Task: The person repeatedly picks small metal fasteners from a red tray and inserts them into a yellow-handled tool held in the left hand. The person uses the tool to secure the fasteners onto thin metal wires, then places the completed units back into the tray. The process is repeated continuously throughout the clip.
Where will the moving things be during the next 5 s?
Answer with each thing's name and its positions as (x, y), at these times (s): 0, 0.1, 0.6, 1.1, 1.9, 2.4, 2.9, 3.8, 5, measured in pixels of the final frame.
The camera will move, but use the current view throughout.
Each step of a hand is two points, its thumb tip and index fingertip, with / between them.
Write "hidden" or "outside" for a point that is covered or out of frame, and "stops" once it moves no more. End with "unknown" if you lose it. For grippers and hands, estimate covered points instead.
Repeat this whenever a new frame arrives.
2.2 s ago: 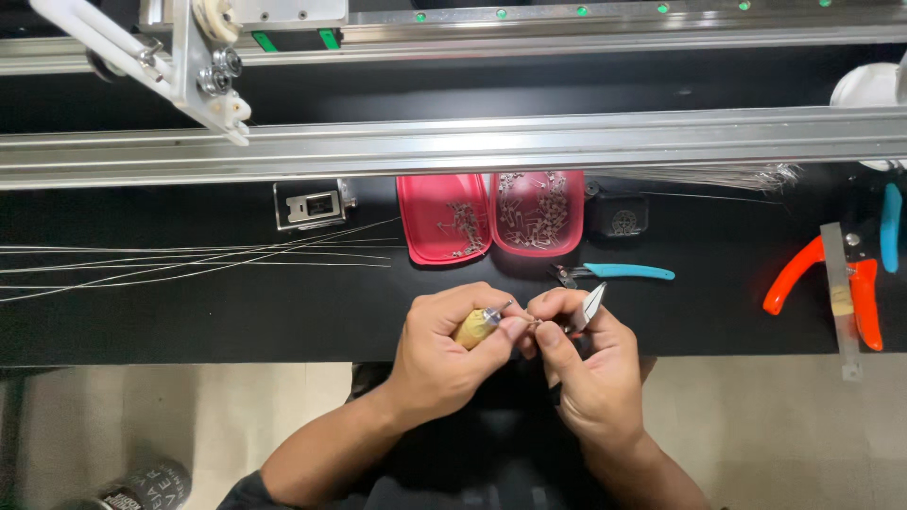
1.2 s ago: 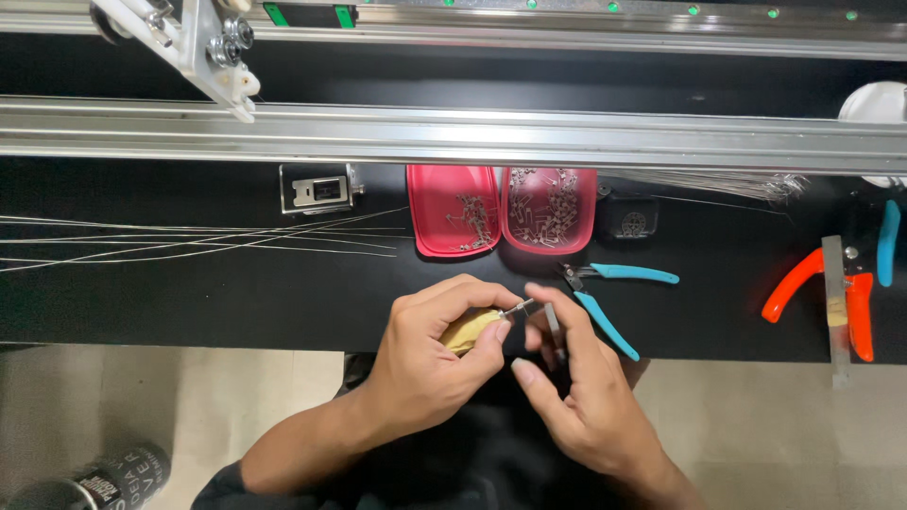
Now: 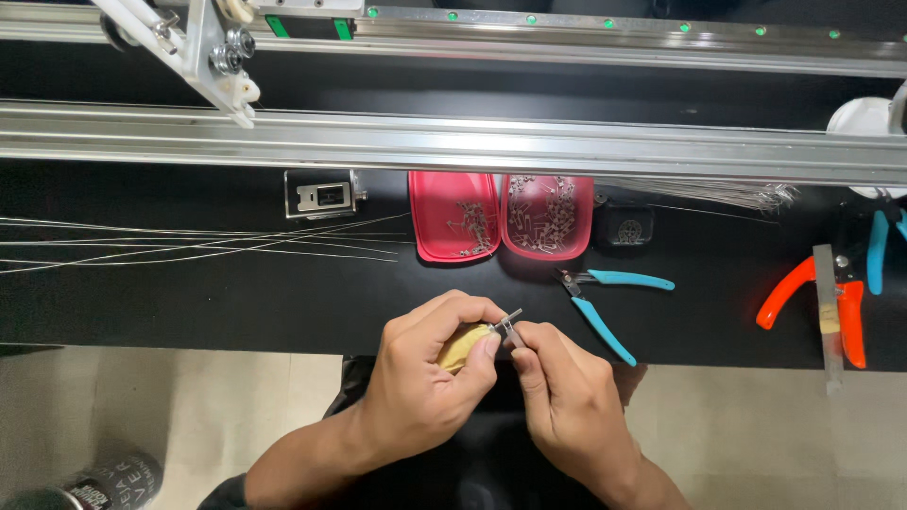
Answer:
yellow-handled tool: (469, 344) (469, 344) (483, 348) (483, 347) (475, 339) (489, 245) (446, 235) (487, 331) (483, 342)
black-handled flat-nose pliers: (516, 339) (518, 339) (523, 341) (528, 339) (613, 315) (682, 309) (574, 343) (595, 324) (539, 335)
blue-handled flush cutters: (590, 290) (590, 290) (590, 290) (590, 290) (590, 290) (649, 281) stops
left hand: (492, 334)/(498, 323) (492, 335)/(502, 326) (504, 344)/(511, 328) (506, 348)/(512, 329) (503, 327)/(508, 306) (504, 245)/(525, 184) (451, 236)/(443, 230) (529, 330)/(534, 324) (508, 339)/(521, 319)
right hand: (523, 355)/(510, 343) (524, 352)/(512, 344) (531, 352)/(516, 354) (537, 351)/(521, 365) (570, 320)/(598, 305) (624, 313)/(673, 293) (547, 324)/(562, 323) (548, 325)/(547, 319) (544, 346)/(524, 327)

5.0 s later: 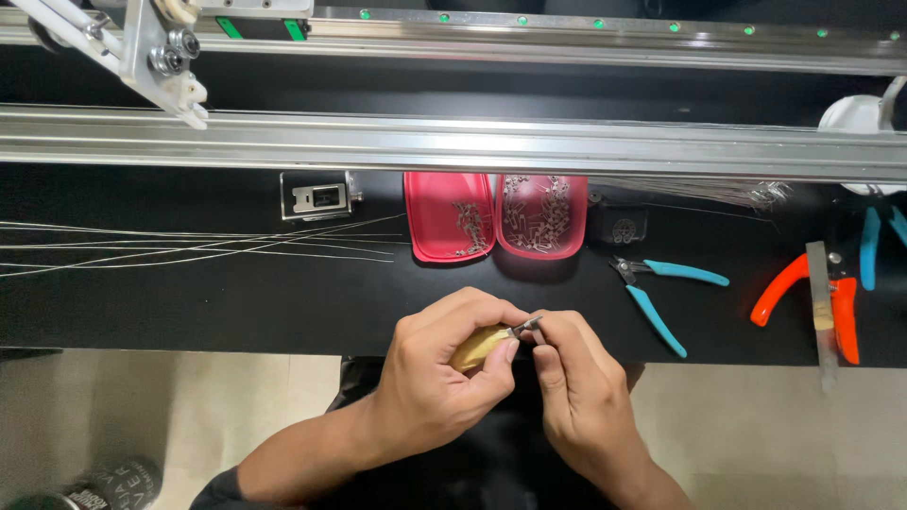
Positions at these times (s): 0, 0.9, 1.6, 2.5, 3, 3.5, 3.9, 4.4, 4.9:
yellow-handled tool: (483, 346) (472, 348) (482, 348) (472, 270) (450, 223) (437, 227) (444, 266) (485, 333) (490, 351)
black-handled flat-nose pliers: (539, 337) (524, 342) (524, 343) (545, 334) (524, 355) (531, 366) (579, 335) (613, 336) (608, 345)
small metal fastener: (530, 326) (515, 328) (517, 336) (504, 268) hidden hidden hidden hidden hidden
left hand: (508, 342)/(521, 322) (498, 339)/(510, 324) (503, 349)/(514, 332) (491, 279)/(504, 265) (453, 231)/(431, 239) (440, 235)/(422, 244) (477, 263)/(478, 264) (528, 355)/(539, 336) (521, 353)/(543, 330)
right hand: (544, 349)/(524, 329) (532, 357)/(515, 330) (533, 355)/(519, 366) (553, 347)/(530, 354) (524, 367)/(511, 372) (518, 375)/(511, 373) (533, 334)/(524, 331) (553, 345)/(545, 342) (558, 332)/(554, 326)

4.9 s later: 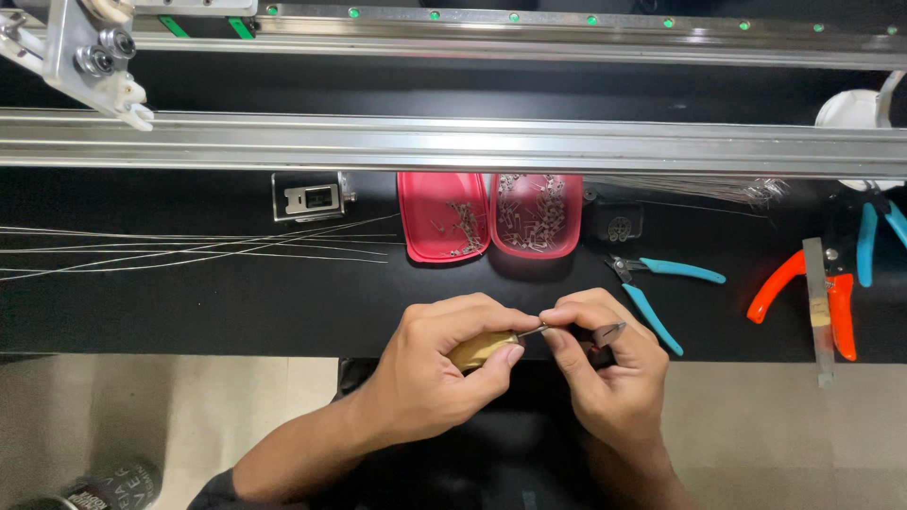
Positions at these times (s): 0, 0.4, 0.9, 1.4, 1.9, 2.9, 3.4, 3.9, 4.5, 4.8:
yellow-handled tool: (486, 347) (478, 338) (471, 338) (465, 337) (475, 336) (473, 336) (480, 337) (476, 338) (487, 293) (429, 230)
black-handled flat-nose pliers: (604, 340) (569, 324) (523, 326) (515, 332) (520, 328) (515, 330) (518, 328) (521, 330) (588, 345) (539, 368)
small metal fastener: (544, 327) (517, 323) (511, 321) (506, 318) (513, 318) (508, 317) (513, 321) (516, 323) (521, 284) hidden
left hand: (518, 349)/(538, 326) (504, 341)/(519, 322) (493, 328)/(513, 308) (491, 327)/(499, 312) (500, 332)/(510, 315) (495, 332)/(504, 311) (499, 334)/(508, 313) (502, 338)/(510, 320) (514, 288)/(524, 279) (441, 233)/(454, 197)
right hand: (554, 327)/(550, 322) (520, 361)/(546, 283) (537, 338)/(512, 330) (525, 351)/(505, 324) (531, 339)/(512, 340) (523, 342)/(506, 341) (525, 340)/(516, 361) (532, 339)/(519, 357) (566, 351)/(563, 348) (515, 378)/(520, 374)

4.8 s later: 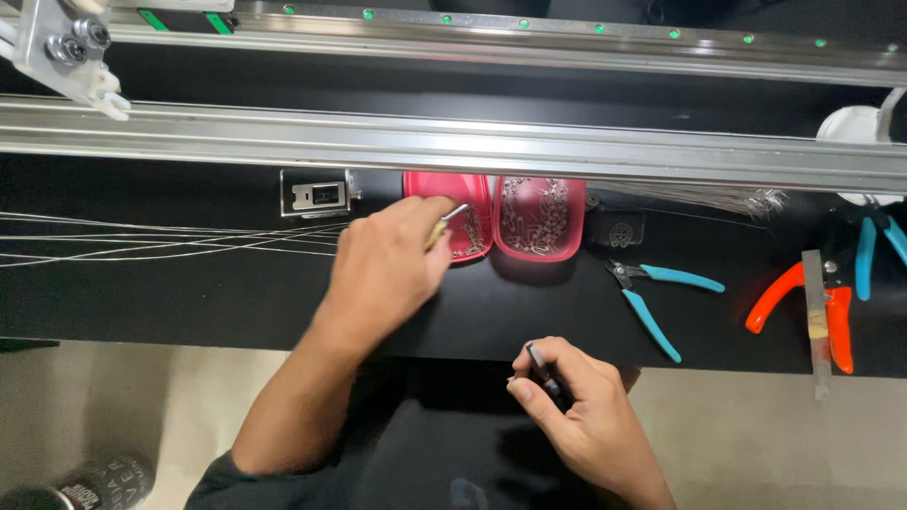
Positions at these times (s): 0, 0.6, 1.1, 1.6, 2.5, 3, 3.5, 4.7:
yellow-handled tool: (438, 231) (441, 240) (478, 332) (486, 354) (473, 340) (477, 341) (481, 341) (488, 344)
black-handled flat-nose pliers: (543, 370) (520, 369) (588, 342) (615, 341) (559, 341) (519, 338) (526, 339) (531, 338)
small metal fastener: hidden hidden (527, 352) (553, 335) (517, 326) (512, 323) (517, 325) (525, 326)
left hand: (449, 234)/(463, 199) (438, 257)/(421, 253) (522, 351)/(519, 357) (520, 350)/(543, 331) (497, 341)/(512, 325) (500, 333)/(511, 320) (502, 337)/(517, 326) (507, 346)/(517, 326)
right hand: (518, 379)/(523, 376) (496, 384)/(504, 380) (536, 355)/(529, 341) (569, 336)/(565, 332) (541, 369)/(544, 302) (528, 355)/(514, 328) (533, 355)/(511, 341) (540, 350)/(522, 365)

